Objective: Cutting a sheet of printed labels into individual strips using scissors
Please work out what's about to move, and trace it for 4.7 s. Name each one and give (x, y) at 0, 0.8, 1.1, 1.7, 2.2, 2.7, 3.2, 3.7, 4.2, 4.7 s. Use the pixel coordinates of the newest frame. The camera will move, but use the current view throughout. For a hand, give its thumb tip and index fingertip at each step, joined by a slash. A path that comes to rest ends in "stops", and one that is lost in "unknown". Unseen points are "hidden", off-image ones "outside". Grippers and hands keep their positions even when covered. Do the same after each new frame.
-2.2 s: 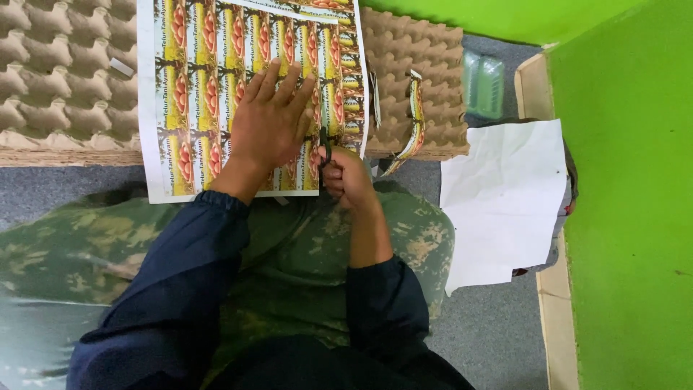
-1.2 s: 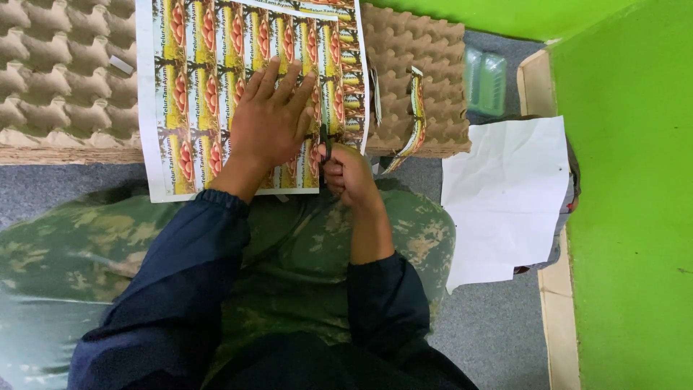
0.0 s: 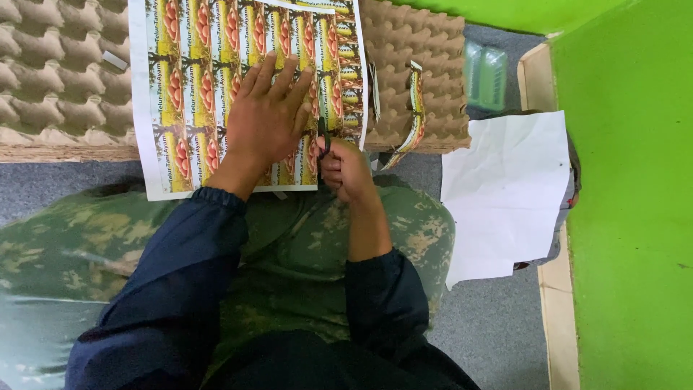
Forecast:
black-handled scissors: (324, 135) (325, 135) (325, 134) (326, 134) (324, 135) (323, 146) (322, 152) (321, 153) (322, 151) (326, 146)
right hand: (321, 138)/(321, 154) (320, 138)/(336, 158) (321, 139)/(336, 161) (322, 137)/(332, 157) (321, 138)/(332, 157) (317, 150)/(318, 165) (316, 160)/(326, 168) (313, 160)/(332, 169) (315, 155)/(313, 171) (317, 147)/(315, 164)

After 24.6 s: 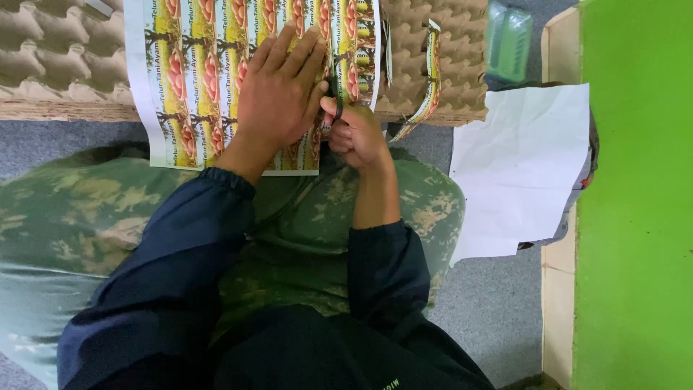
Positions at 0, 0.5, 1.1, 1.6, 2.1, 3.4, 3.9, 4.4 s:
left hand: (328, 85)/(324, 42) (328, 84)/(323, 41) (328, 84)/(324, 40) (329, 86)/(323, 42) (328, 86)/(322, 42) (326, 93)/(325, 44) (325, 98)/(327, 51) (330, 103)/(326, 56)

